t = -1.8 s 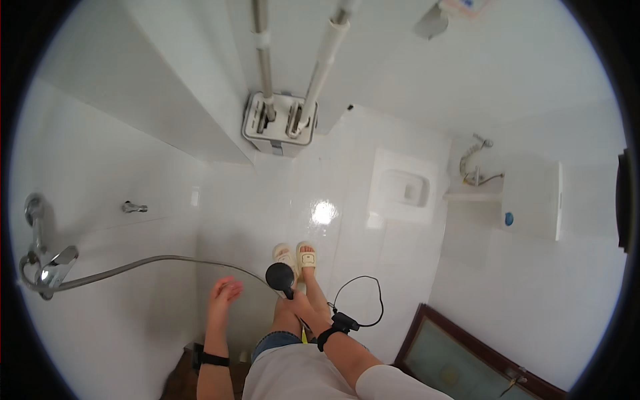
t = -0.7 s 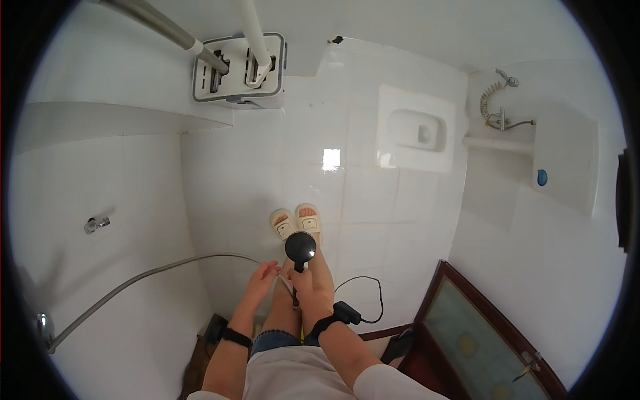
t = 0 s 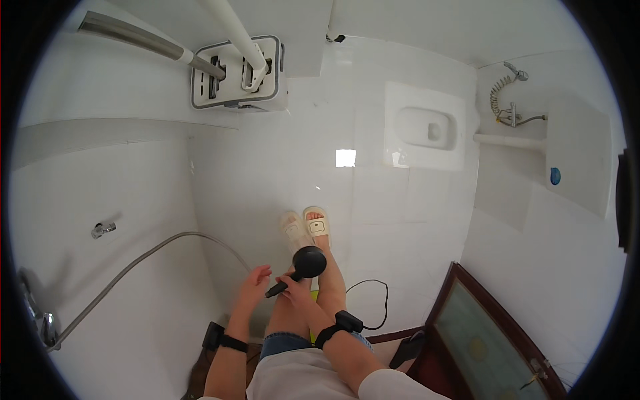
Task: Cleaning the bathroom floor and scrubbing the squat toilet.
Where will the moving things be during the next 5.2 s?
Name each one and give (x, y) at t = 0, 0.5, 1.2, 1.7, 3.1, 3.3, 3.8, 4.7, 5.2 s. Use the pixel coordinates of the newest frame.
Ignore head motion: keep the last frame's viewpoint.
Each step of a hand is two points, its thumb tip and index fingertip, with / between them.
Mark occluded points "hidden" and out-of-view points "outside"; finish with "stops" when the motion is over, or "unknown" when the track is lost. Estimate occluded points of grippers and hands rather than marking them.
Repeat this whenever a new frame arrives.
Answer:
black handheld shower head: (308, 263) (282, 191) (321, 113) (351, 75) (311, 55) (316, 60) (321, 98) (345, 106) (349, 65)
toilet brush with grey and orange grip: (332, 20) (332, 20) (332, 20) (332, 20) outside (402, 18) (367, 65) (420, 127) (401, 70)
left hand: (267, 277)/(268, 267) (269, 241)/(269, 225) (287, 180)/(288, 163) (343, 105)/(340, 92) (334, 80)/(325, 79) (331, 86)/(329, 83) (330, 120)/(329, 118) (341, 119)/(342, 114) (358, 89)/(360, 85)
right hand: (283, 277)/(284, 274) (279, 208)/(287, 207) (307, 127)/(312, 127) (343, 81)/(342, 81) outside (400, 43)/(394, 40) (361, 99)/(361, 103) (403, 153)/(400, 159) (397, 98)/(395, 104)

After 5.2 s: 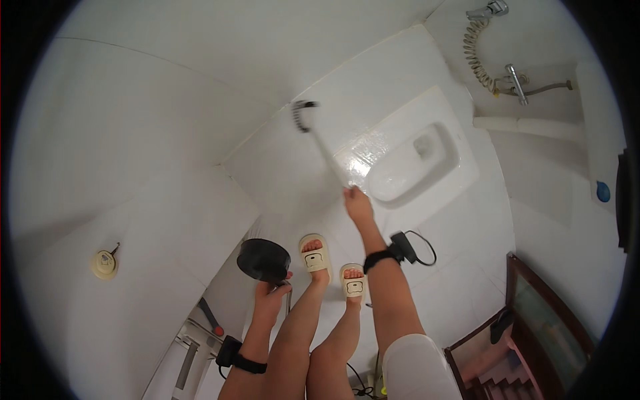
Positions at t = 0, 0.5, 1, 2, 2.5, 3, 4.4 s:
black handheld shower head: (264, 261) (280, 260) (295, 265) (327, 234) (356, 205) (363, 183) (415, 144)
toilet brush with grey and orange grip: (331, 162) (316, 194) (350, 195) (399, 97) (460, 180) (449, 83) (496, 201)
left hand: (292, 289)/(291, 279) (296, 289)/(295, 276) (316, 292)/(313, 276) (376, 245)/(376, 230) (397, 241)/(392, 212) (392, 199)/(388, 180) (425, 227)/(428, 198)
right hand: (353, 192)/(358, 196) (349, 220)/(355, 221) (377, 234)/(383, 236) (407, 112)/(405, 120) (463, 195)/(457, 201) (455, 99)/(452, 99) (492, 227)/(499, 218)

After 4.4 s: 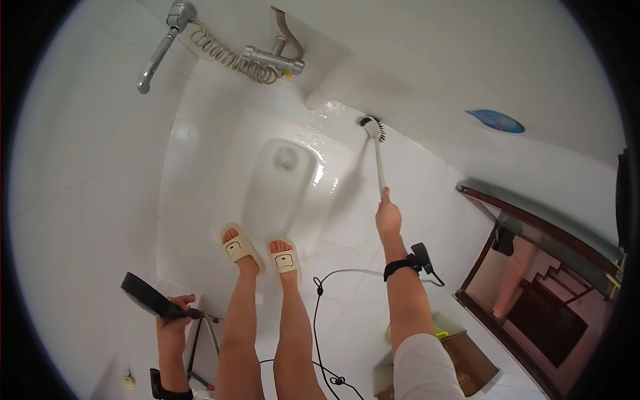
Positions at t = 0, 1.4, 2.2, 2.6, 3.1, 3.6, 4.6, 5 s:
black handheld shower head: (150, 297) (181, 301) (216, 298) (252, 293) (270, 309) (261, 317) (260, 326) (253, 322)
toilet brush with grey and orange grip: (380, 172) (347, 228) (336, 245) (384, 237) (256, 253) (263, 262) (270, 205) (267, 190)
left hand: (191, 327)/(184, 310) (206, 332)/(203, 318) (229, 331)/(228, 320) (239, 331)/(239, 325) (261, 333)/(262, 326) (260, 339)/(260, 334) (263, 343)/(260, 336) (261, 342)/(256, 331)
right hand: (384, 207)/(390, 191) (353, 271)/(361, 258) (347, 282)/(354, 268) (353, 269)/(362, 258) (263, 281)/(259, 278) (275, 287)/(277, 284) (292, 240)/(294, 229) (296, 213)/(298, 201)

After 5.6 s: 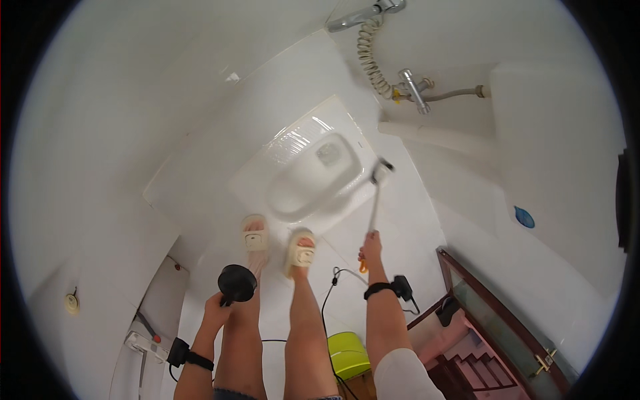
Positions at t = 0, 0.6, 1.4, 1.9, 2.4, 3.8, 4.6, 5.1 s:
black handheld shower head: (236, 284) (270, 318) (290, 331) (272, 330) (297, 311) (316, 298) (303, 294) (309, 292)
toilet brush with grey and orange grip: (374, 214) (349, 259) (330, 276) (295, 227) (373, 232) (333, 194) (323, 223) (356, 211)
left hand: (237, 304)/(237, 295) (265, 334)/(263, 326) (287, 343)/(283, 338) (270, 339)/(265, 334) (274, 321)/(276, 313) (304, 306)/(300, 304) (292, 304)/(289, 302) (299, 302)/(294, 301)
right hand: (379, 234)/(377, 236) (369, 282)/(371, 272) (353, 296)/(352, 286) (313, 250)/(317, 242) (381, 253)/(386, 243) (339, 212)/(340, 206) (356, 251)/(349, 234) (391, 229)/(380, 213)

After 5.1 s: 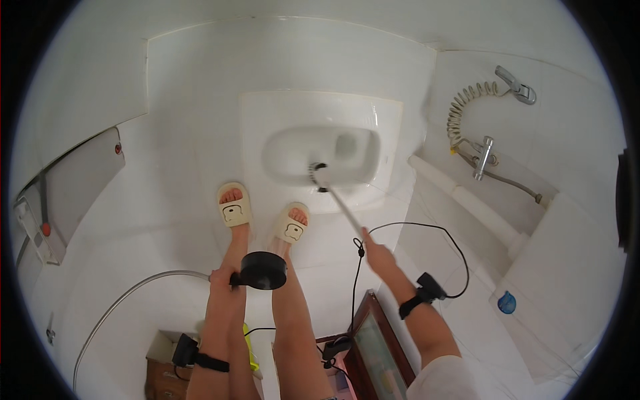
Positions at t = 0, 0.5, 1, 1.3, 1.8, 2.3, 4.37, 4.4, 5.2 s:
black handheld shower head: (262, 271) (248, 266) (257, 269) (253, 267) (267, 267) (294, 280) (131, 285) (126, 285) (88, 275)
toilet brush with grey and orange grip: (347, 212) (303, 206) (339, 170) (375, 221) (362, 210) (305, 206) (103, 139) (86, 122) (63, 61)
left hand: (244, 278)/(237, 273) (234, 275)/(229, 273) (246, 270)/(238, 271) (241, 268)/(236, 267) (245, 275)/(245, 267) (260, 288)/(266, 274) (137, 314)/(126, 294) (134, 316)/(122, 296) (105, 308)/(98, 292)
right hand: (372, 248)/(369, 227) (298, 227)/(299, 224) (341, 179)/(332, 181) (370, 250)/(373, 243) (357, 247)/(369, 235) (309, 233)/(303, 232) (79, 123)/(82, 140) (61, 103)/(64, 121) unknown

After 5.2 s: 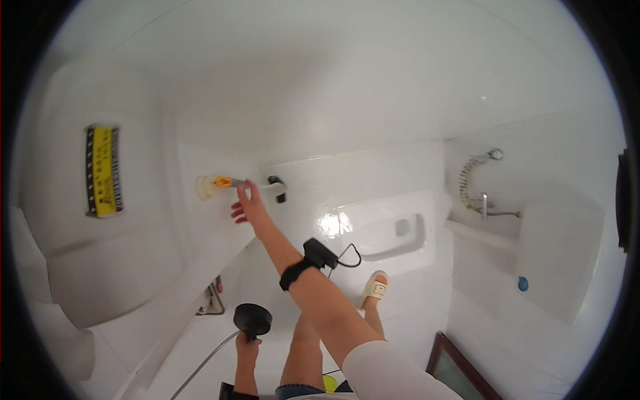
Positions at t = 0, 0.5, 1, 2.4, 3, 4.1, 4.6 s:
black handheld shower head: (252, 320) (334, 300) (362, 308) (366, 315) (295, 314) (307, 301) (294, 306)
toilet brush with grey and orange grip: (252, 186) (253, 182) (253, 182) (253, 182) (253, 182) (399, 281) (413, 241)
left hand: (264, 341)/(259, 331) (317, 324)/(318, 316) (343, 327)/(342, 322) (359, 338)/(359, 332) (290, 334)/(284, 323) (301, 323)/(301, 315) (296, 325)/(294, 314)
right hand: (244, 190)/(250, 185) (426, 287)/(429, 273) (587, 284)/(599, 275) (384, 291)/(371, 288) (243, 197)/(242, 177) (411, 296)/(406, 292) (422, 257)/(423, 248)

